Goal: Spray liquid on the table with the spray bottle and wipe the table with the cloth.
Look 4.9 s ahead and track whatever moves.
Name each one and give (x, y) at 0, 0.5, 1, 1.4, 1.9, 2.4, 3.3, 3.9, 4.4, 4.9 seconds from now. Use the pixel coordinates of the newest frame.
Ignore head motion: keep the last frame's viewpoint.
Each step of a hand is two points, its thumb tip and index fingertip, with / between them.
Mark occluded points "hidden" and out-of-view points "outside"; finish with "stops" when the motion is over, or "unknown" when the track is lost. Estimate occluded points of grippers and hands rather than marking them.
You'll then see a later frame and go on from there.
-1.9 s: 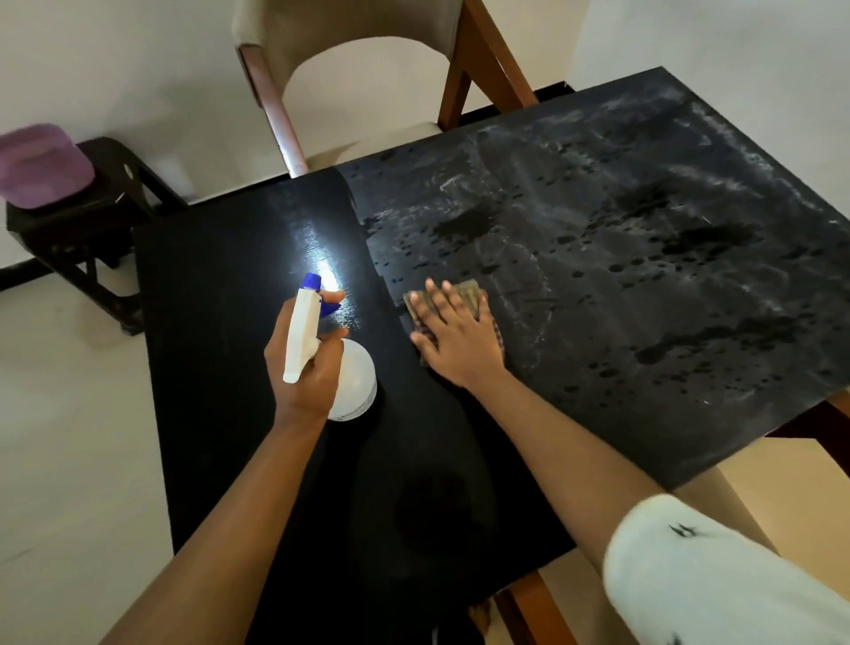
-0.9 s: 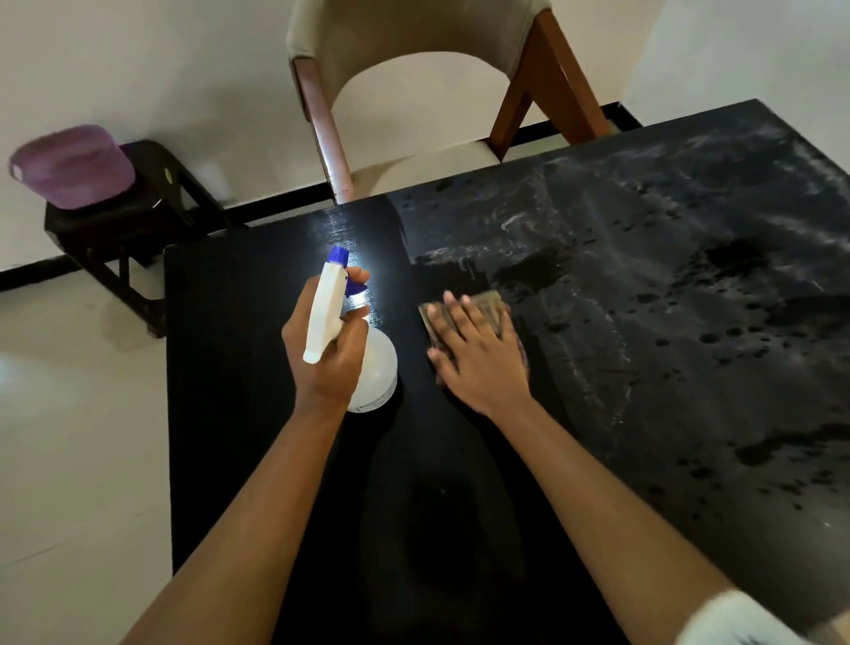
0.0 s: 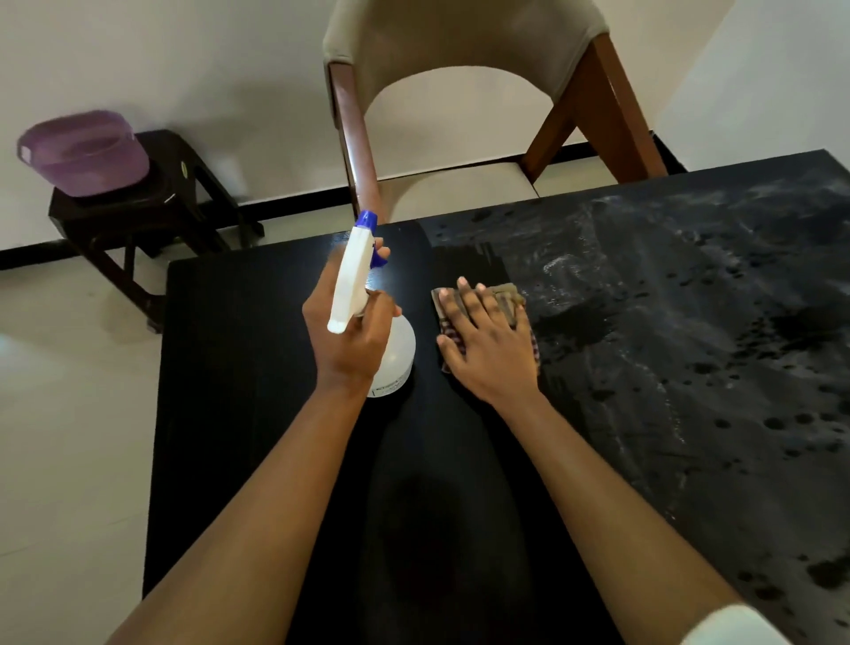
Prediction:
white spray bottle with blue nozzle: (390, 343) (392, 340) (393, 338) (393, 346) (394, 350) (443, 549) outside outside outside outside
checkered cloth: (486, 323) (456, 243) (466, 218) (507, 311) (525, 402) (603, 586) outside outside outside outside
left hand: (381, 285)/(373, 244) (378, 286)/(368, 243) (378, 290)/(366, 254) (379, 285)/(367, 241) (387, 291)/(368, 247) (460, 456)/(479, 414) outside outside outside outside
right hand: (446, 335)/(450, 288) (418, 252)/(422, 214) (431, 224)/(437, 197) (468, 330)/(471, 284) (481, 425)/(488, 365) (551, 615)/(552, 530) outside outside outside outside

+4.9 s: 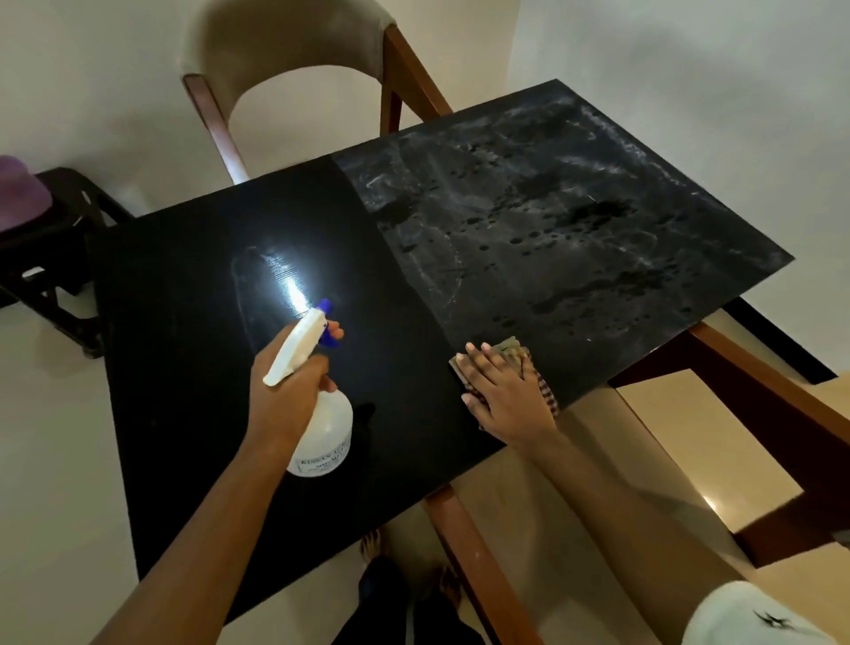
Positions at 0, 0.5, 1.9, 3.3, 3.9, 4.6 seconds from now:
white spray bottle with blue nozzle: (325, 420) (333, 334) (339, 319) (318, 244) (319, 237) (315, 230)
checkered cloth: (505, 378) (512, 384) (496, 365) (416, 239) (405, 210) (387, 195)
left hand: (319, 360)/(329, 319) (324, 290)/(330, 267) (324, 277)/(322, 261) (302, 200)/(292, 179) stops
right hand: (468, 393)/(462, 354) (482, 413)/(472, 369) (469, 395)/(460, 354) (390, 253)/(389, 231) (378, 223)/(379, 200) (360, 205)/(360, 180)

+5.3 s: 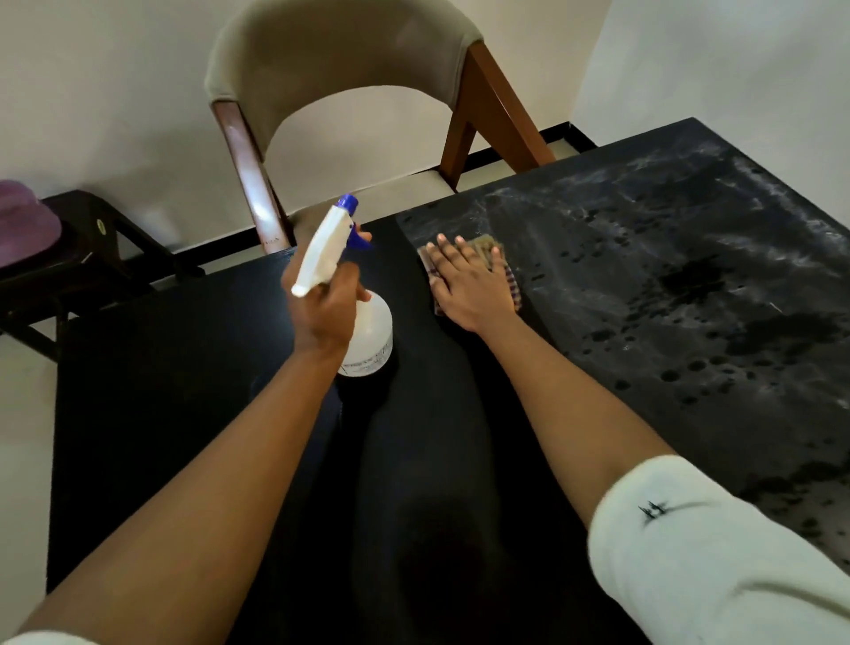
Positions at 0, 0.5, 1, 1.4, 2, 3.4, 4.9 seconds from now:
white spray bottle with blue nozzle: (367, 323) (367, 304) (366, 305) (364, 301) (366, 302) outside hidden
checkered cloth: (470, 271) (474, 292) (441, 231) (443, 219) (446, 223) (669, 628) outside
left hand: (351, 262)/(339, 230) (351, 241)/(333, 215) (348, 239)/(322, 213) (348, 242)/(324, 217) (349, 241)/(327, 213) outside/(474, 633) unknown
right hand: (437, 276)/(434, 243) (438, 298)/(437, 261) (405, 236)/(405, 206) (407, 221)/(409, 193) (408, 233)/(409, 199) outside/(602, 564) outside

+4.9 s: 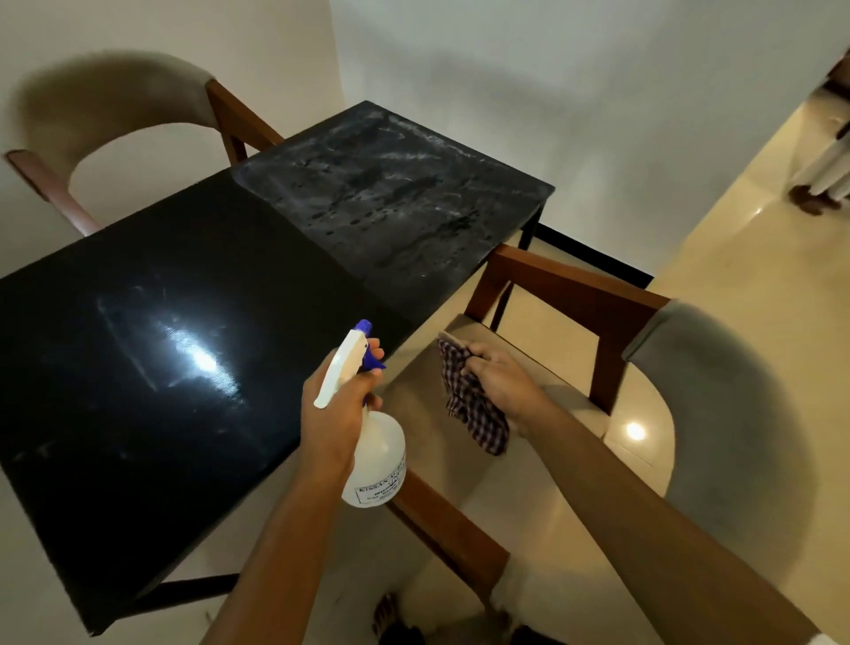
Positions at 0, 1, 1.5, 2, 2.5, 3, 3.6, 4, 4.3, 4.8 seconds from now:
white spray bottle with blue nozzle: (372, 444) (600, 373) (631, 273) (605, 285) (541, 311) (501, 318) (482, 306) (476, 325) (468, 325) (458, 324)
checkered cloth: (470, 395) (604, 308) (601, 217) (568, 186) (477, 195) (418, 294) (396, 275) (385, 269) (379, 261) (402, 287)
left hand: (374, 370)/(371, 341) (571, 330)/(570, 305) (586, 254)/(608, 218) (565, 254)/(549, 249) (486, 284)/(477, 284) (463, 316)/(454, 333) (448, 306)/(436, 319) (435, 323)/(422, 346) (428, 324)/(412, 350) (422, 320)/(410, 343)
right hand: (465, 359)/(445, 356) (596, 271)/(573, 268) (593, 192)/(576, 193) (558, 166)/(544, 169) (461, 175)/(448, 178) (438, 312)/(412, 322) (404, 298)/(371, 289) (370, 290)/(355, 266) (390, 290)/(350, 284) (417, 309)/(384, 313)

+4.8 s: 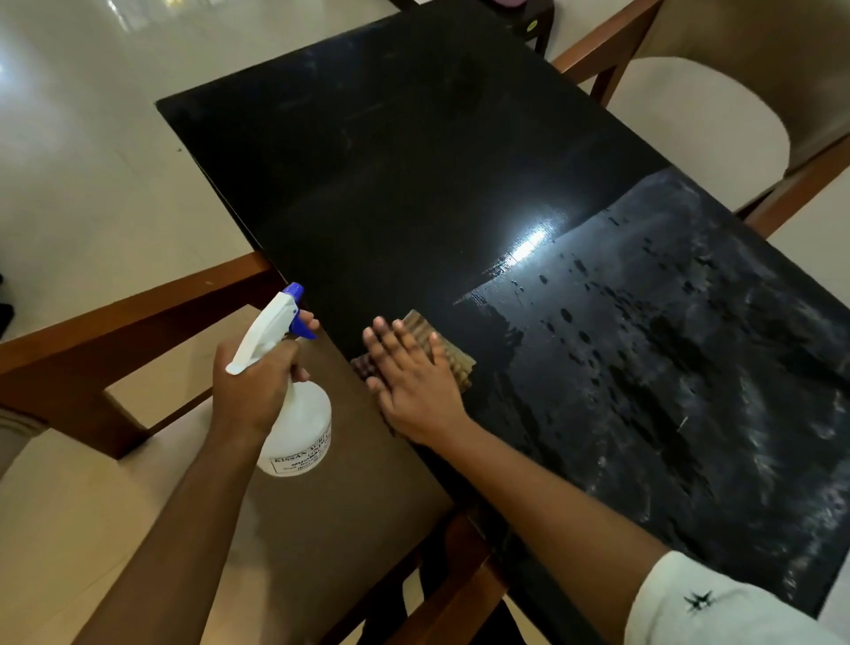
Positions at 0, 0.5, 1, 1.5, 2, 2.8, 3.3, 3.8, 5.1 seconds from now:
white spray bottle with blue nozzle: (296, 414) (312, 377) (349, 333) (417, 267) (461, 240) (513, 221) (532, 209) (535, 207) (621, 200)
checkered cloth: (416, 359) (430, 356) (492, 308) (549, 268) (580, 251) (590, 245) (647, 205) (672, 187) (675, 179)
left hand: (296, 350)/(280, 333) (305, 312)/(284, 268) (343, 260)/(339, 212) (412, 203)/(405, 160) (459, 181)/(458, 140) (517, 169)/(535, 130) (534, 159)/(544, 118) (528, 161)/(548, 122) (639, 149)/(641, 120)
right hand: (370, 373)/(371, 326) (394, 366)/(395, 324) (451, 317)/(461, 278) (515, 271)/(527, 236) (547, 255)/(554, 221) (552, 257)/(561, 221) (610, 207)/(623, 178) (638, 182)/(654, 159) (648, 175)/(663, 149)

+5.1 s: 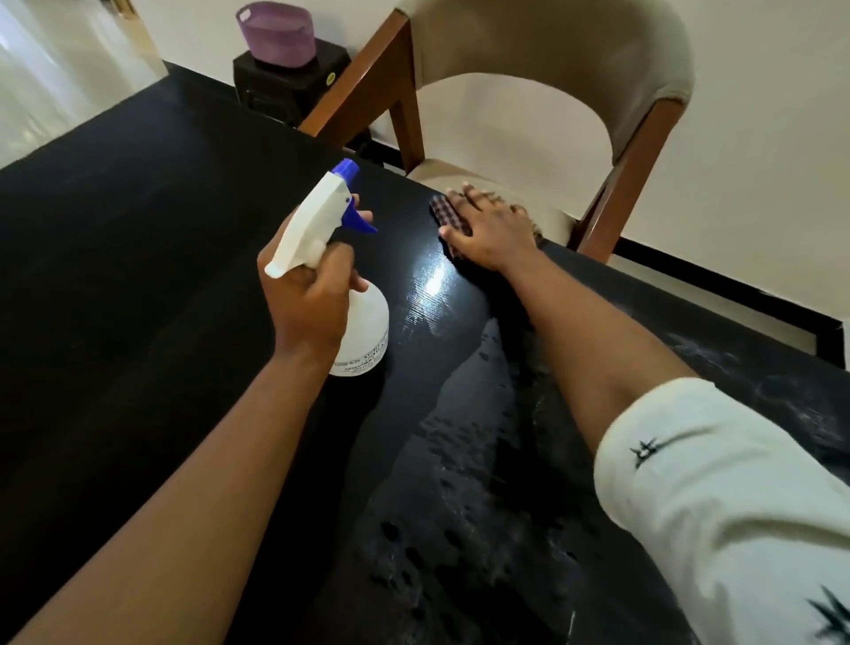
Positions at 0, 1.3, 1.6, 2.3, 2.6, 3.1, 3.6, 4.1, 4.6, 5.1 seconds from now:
white spray bottle with blue nozzle: (360, 317) (303, 364) outside outside outside outside outside outside hidden outside
checkered cloth: (478, 222) (408, 354) (490, 627) outside outside outside outside outside outside (390, 558)
left hand: (344, 244)/(335, 200) (287, 268)/(276, 208) outside outside outside outside outside outside unknown
right hand: (443, 229)/(451, 190) (412, 363)/(393, 329) (541, 584)/(485, 556) outside outside outside outside outside outside (317, 610)/(322, 519)

